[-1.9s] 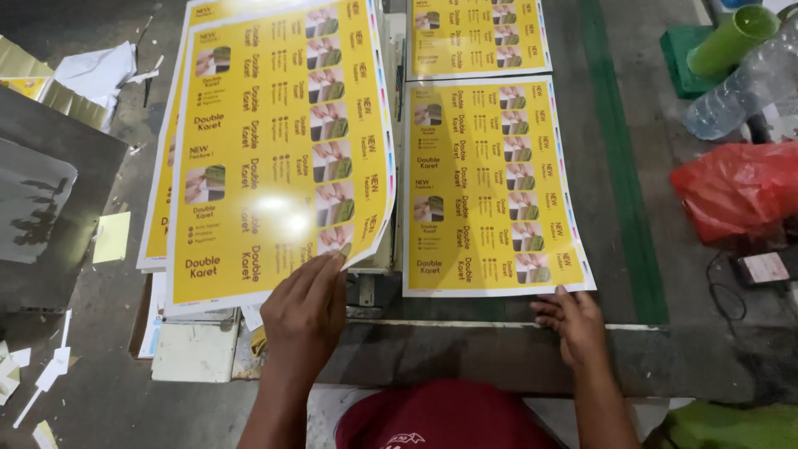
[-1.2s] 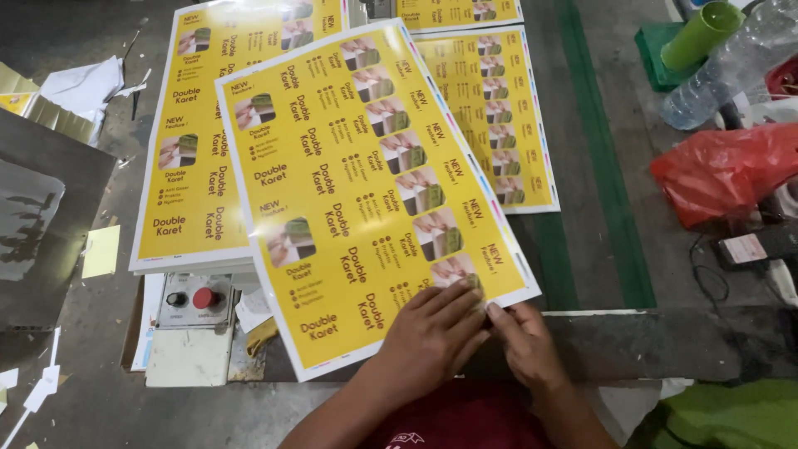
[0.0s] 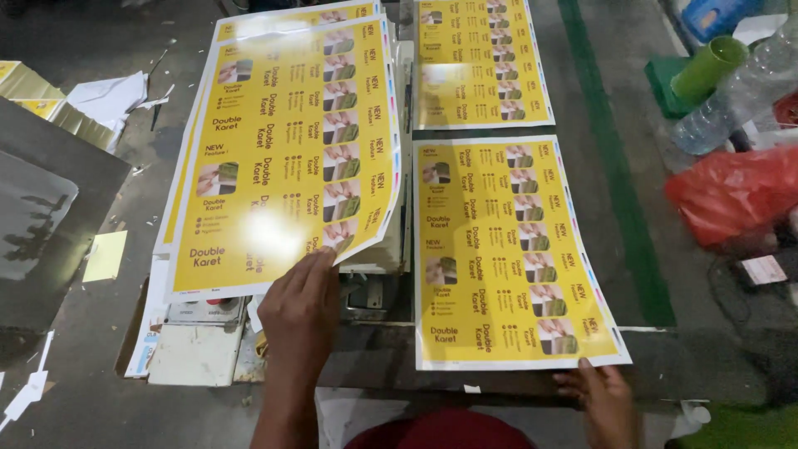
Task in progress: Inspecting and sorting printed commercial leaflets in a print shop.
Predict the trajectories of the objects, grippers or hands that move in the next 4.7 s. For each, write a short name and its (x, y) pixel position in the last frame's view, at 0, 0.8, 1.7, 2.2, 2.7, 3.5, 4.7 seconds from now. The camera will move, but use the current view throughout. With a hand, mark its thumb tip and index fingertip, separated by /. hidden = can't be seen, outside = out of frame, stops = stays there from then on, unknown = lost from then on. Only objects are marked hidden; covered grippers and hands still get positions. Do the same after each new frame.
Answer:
yellow printed leaflet sheet: (509, 249) (468, 68) (468, 68) (468, 68) (468, 68) (468, 68) hidden
yellow printed leaflet sheet: (289, 156) (354, 201) (520, 255) (502, 248) (496, 202) stops
yellow printed leaflet sheet: hidden (206, 127) (272, 127) (289, 140) (304, 155) (466, 204) (489, 230)
yellow printed leaflet sheet: hidden hidden hidden hidden hidden (276, 120) (290, 142)
left hand: (329, 270)/(329, 252) (427, 318)/(426, 302) (380, 265)/(330, 218) (342, 268)/(338, 243) (350, 273)/(347, 259) (416, 300)/(405, 271) (339, 267)/(338, 251)
right hand: (585, 365)/(581, 359) (501, 326)/(497, 303) (598, 368)/(598, 349) (573, 372)/(567, 369) (554, 326)/(552, 311) (560, 343)/(550, 334) (566, 347)/(560, 350)

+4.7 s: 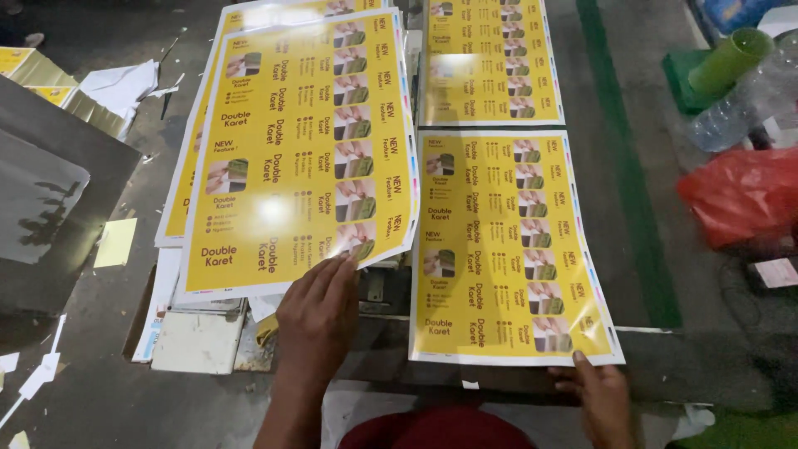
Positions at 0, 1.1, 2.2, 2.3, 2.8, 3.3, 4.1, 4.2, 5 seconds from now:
yellow printed leaflet sheet: (509, 243) (490, 46) (490, 46) (490, 46) (490, 46) (490, 46) hidden hidden hidden
yellow printed leaflet sheet: (303, 150) (441, 215) (517, 243) (510, 237) (495, 27) stops
yellow printed leaflet sheet: hidden (257, 113) (310, 149) (312, 152) (316, 162) (431, 202) (530, 246) (527, 247) (507, 185)
yellow printed leaflet sheet: hidden hidden hidden hidden hidden (257, 107) (294, 104) (293, 106) (331, 124)
left hand: (351, 276)/(350, 260) (487, 356)/(486, 321) (362, 273)/(360, 253) (362, 277)/(363, 258) (375, 287)/(376, 264) (499, 354)/(497, 325) (336, 239)/(326, 214) (328, 236)/(323, 214) (376, 252)/(376, 233)
right hand: (581, 357)/(574, 359) (551, 332)/(539, 323) (594, 374)/(586, 375) (582, 367)/(576, 364) (578, 332)/(589, 313) (538, 334)/(529, 320) (615, 382)/(609, 377) (611, 384)/(609, 380) (578, 310)/(572, 303)

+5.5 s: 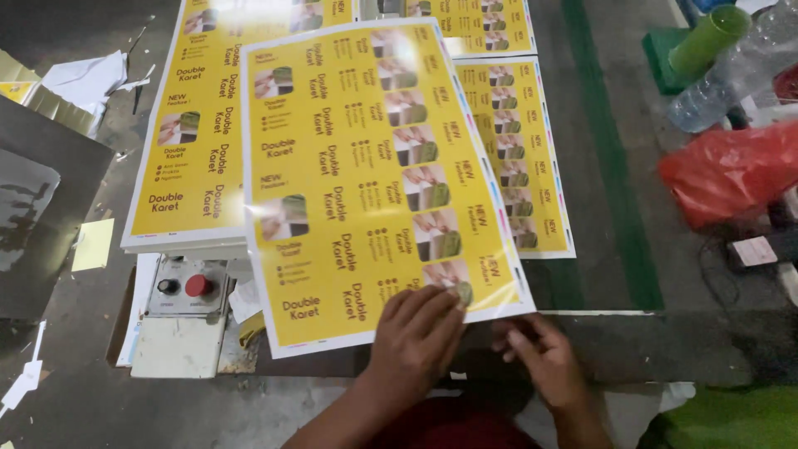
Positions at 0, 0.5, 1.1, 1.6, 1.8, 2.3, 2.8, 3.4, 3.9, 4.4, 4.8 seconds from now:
yellow printed leaflet sheet: (378, 185) (479, 207) (499, 222) (476, 203) (476, 184) (469, 12) stops
yellow printed leaflet sheet: (206, 118) (206, 118) (225, 101) (252, 128) (256, 132) (347, 159) (441, 194) (503, 217) (482, 205) outside outside
yellow printed leaflet sheet: hidden hidden hidden hidden hidden (140, 87) (140, 87) (220, 79) (261, 127) (280, 137) (396, 165)
left hand: (461, 323)/(460, 305) (415, 278)/(406, 244) (291, 239)/(289, 217) (334, 255)/(328, 246) (339, 258)/(334, 249) (453, 310)/(451, 285) (374, 251)/(366, 224) (285, 228)/(280, 206) (334, 258)/(331, 243) (364, 277)/(361, 265) (484, 327)/(488, 300)
right hand: (514, 337)/(507, 316) (582, 337)/(574, 329) (581, 340)/(577, 335) (549, 317)/(543, 312) (541, 290)/(536, 288) (502, 318)/(495, 288) (558, 310)/(549, 306) (585, 335)/(583, 330) (553, 330)/(543, 339) (546, 299)/(547, 279) (501, 305)/(489, 288)

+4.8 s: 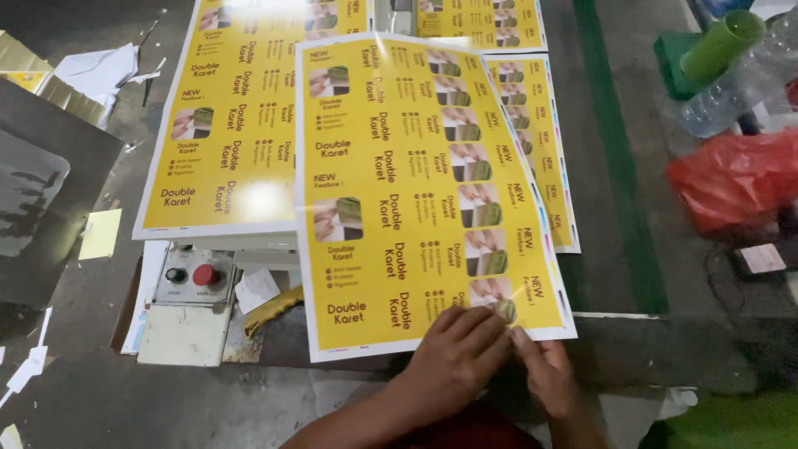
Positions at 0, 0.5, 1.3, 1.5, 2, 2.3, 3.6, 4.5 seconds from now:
yellow printed leaflet sheet: (426, 197) (504, 230) (506, 248) (498, 230) (495, 183) stops
yellow printed leaflet sheet: (249, 110) (266, 102) (302, 140) (304, 143) (307, 151) (364, 180) (508, 233) (479, 48)
yellow printed leaflet sheet: hidden hidden hidden hidden hidden (205, 111) (295, 134) (321, 149)
left hand: (502, 358)/(508, 331) (352, 234)/(326, 203) (359, 267)/(359, 246) (361, 266)/(361, 250) (366, 283)/(368, 268) (465, 331)/(465, 307) (347, 260)/(344, 243) (400, 282)/(400, 268)
right hand: (522, 338)/(511, 319) (600, 358)/(594, 351) (584, 381)/(578, 381) (566, 358)/(555, 369) (561, 323)/(559, 308) (504, 351)/(493, 320) (606, 375)/(603, 367) (546, 324)/(544, 303)

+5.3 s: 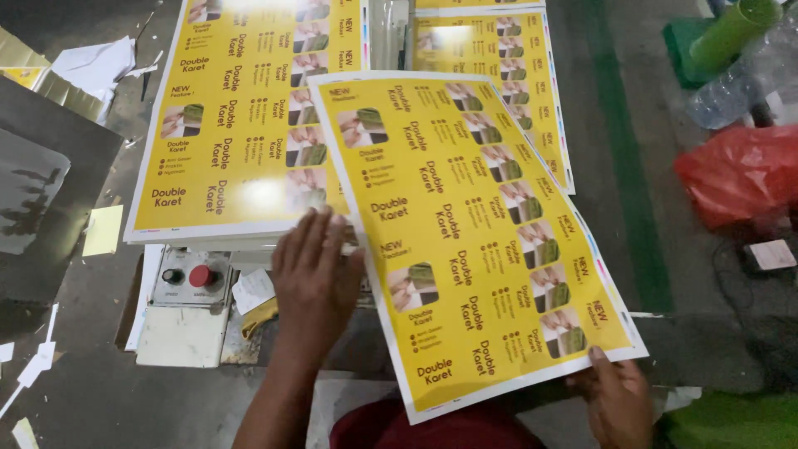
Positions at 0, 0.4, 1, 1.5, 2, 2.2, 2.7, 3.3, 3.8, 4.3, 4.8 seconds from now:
yellow printed leaflet sheet: (468, 237) (533, 245) (495, 216) outside outside outside outside outside outside outside hidden
yellow printed leaflet sheet: (249, 110) (259, 122) (288, 144) (327, 165) (410, 195) (450, 217) (514, 215) (479, 184) outside stops
yellow printed leaflet sheet: hidden hidden hidden hidden (234, 108) (234, 108) (261, 97) (283, 103) (301, 113) (401, 157) (502, 210)
yellow printed leaflet sheet: hidden hidden hidden hidden hidden hidden hidden hidden hidden (219, 76) (256, 75)
left hand: (362, 250)/(341, 222) (317, 253)/(310, 230) (351, 269)/(351, 253) (412, 301)/(413, 284) (492, 348)/(491, 316) (404, 266)/(390, 233) (321, 236)/(313, 206) (347, 242)/(348, 218) (374, 264)/(377, 241) (484, 320)/(480, 284) (340, 211)/(299, 170)
right hand: (600, 353)/(592, 345) (629, 381)/(629, 369) (573, 340)/(568, 337) (554, 329)/(552, 306) (546, 327)/(535, 317) (583, 340)/(574, 331) (616, 355)/(613, 347) (570, 333)/(565, 330) (551, 309)/(554, 288) (531, 312)/(521, 302) (600, 350)/(594, 344)

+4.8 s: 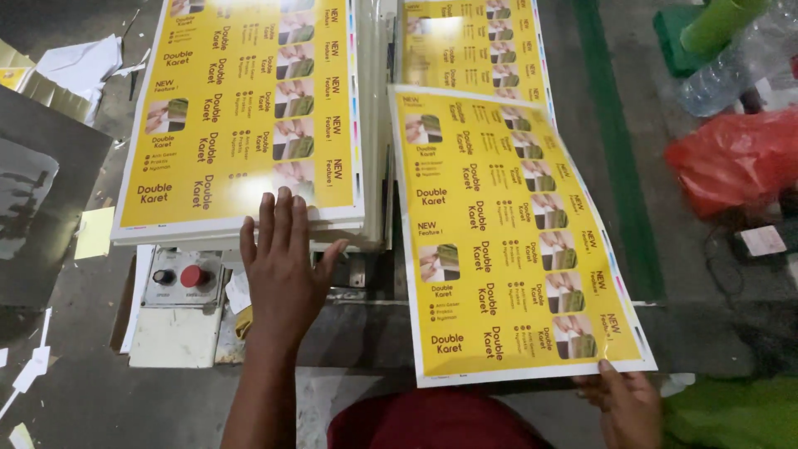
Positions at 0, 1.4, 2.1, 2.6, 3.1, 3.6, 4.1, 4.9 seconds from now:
yellow printed leaflet sheet: (509, 237) (461, 45) stops
yellow printed leaflet sheet: (249, 106) (289, 149) (430, 208) (527, 229) (516, 228) (484, 194) (475, 143) (503, 56)
yellow printed leaflet sheet: hidden hidden (226, 108) (241, 106) (263, 131) (269, 127) (271, 140) (419, 158)
left hand: (341, 240)/(297, 200) (384, 285)/(382, 271) (417, 281)/(409, 242) (323, 237)/(294, 208) (321, 251)/(322, 235) (327, 257)/(324, 240) (336, 261)/(337, 244) (445, 283)/(442, 254)
right hand: (608, 367)/(601, 359) (555, 325)/(556, 304) (585, 334)/(572, 327) (625, 365)/(618, 358) (615, 362)/(608, 349) (566, 311)/(561, 306) (542, 240)/(536, 242) (532, 273)/(524, 265)

